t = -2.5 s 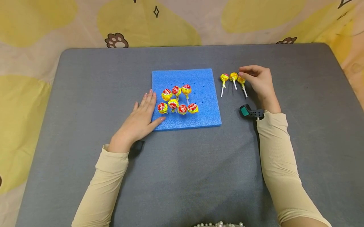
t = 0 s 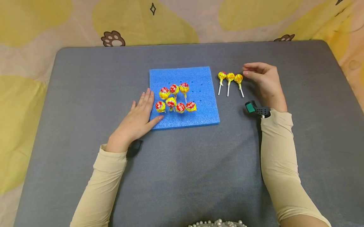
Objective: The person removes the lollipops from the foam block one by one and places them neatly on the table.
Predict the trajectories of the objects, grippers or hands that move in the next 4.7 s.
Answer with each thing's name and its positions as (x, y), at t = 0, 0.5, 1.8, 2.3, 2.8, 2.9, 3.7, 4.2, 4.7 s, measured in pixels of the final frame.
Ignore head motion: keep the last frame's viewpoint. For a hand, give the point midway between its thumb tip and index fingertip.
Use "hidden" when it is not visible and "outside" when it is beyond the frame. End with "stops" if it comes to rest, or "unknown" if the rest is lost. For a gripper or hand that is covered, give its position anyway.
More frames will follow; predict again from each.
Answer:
right hand: (241, 68) (223, 73) (193, 104) (190, 107) (189, 108) (189, 108) (191, 106) (191, 103) (191, 101)

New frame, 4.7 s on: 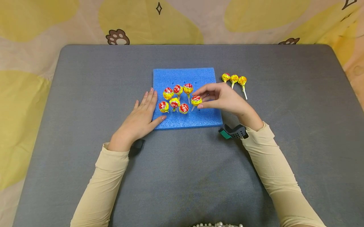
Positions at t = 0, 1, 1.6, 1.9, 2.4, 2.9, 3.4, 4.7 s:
yellow wrapped lollipop: (196, 103) (197, 102) (197, 101) (197, 101) (203, 95) (208, 91) (213, 88) (238, 76)
right hand: (194, 102) (196, 100) (196, 99) (197, 99) (203, 92) (209, 87) (214, 84) (240, 71)

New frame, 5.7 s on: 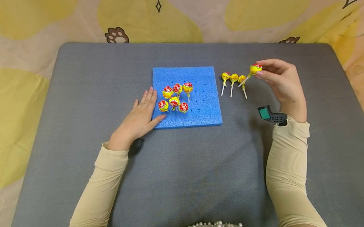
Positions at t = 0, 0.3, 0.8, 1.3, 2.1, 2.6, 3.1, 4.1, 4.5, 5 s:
yellow wrapped lollipop: (252, 73) (256, 75) (256, 82) (253, 82) (250, 85) (251, 86) (251, 84) (251, 78) (250, 84) (250, 85)
right hand: (255, 68) (259, 69) (256, 74) (253, 74) (250, 78) (251, 78) (251, 76) (253, 73) (250, 77) (249, 79)

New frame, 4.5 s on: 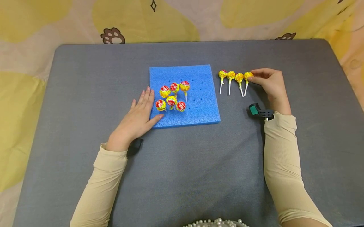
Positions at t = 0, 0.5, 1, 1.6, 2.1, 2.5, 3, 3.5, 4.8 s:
right hand: (247, 75) (246, 76) (245, 77) (249, 74) (250, 67) (241, 68) (219, 74) (202, 82) (184, 88)

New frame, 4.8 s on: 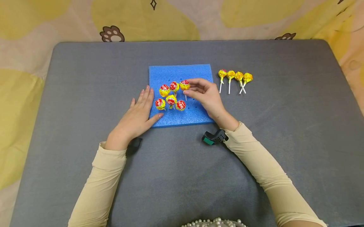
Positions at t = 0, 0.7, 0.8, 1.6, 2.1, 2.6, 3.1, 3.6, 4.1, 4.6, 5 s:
yellow wrapped lollipop: (185, 88) (187, 87) (188, 86) (194, 82) (196, 81) (198, 82) (201, 80) (209, 78) (218, 73) (220, 73) (235, 70)
right hand: (183, 87) (186, 86) (188, 85) (194, 79) (195, 76) (198, 77) (202, 73) (207, 69) (216, 65) (218, 65) (234, 60)

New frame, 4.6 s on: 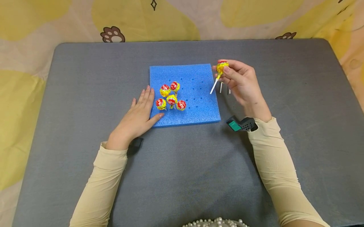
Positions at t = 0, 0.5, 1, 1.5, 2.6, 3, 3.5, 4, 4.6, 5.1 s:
yellow wrapped lollipop: (220, 73) (235, 69) (252, 65) (260, 67) (258, 80) stops
right hand: (219, 65) (235, 59) (252, 56) (262, 59) (258, 74) (256, 74) (255, 75) (256, 76) (262, 73) (258, 66)

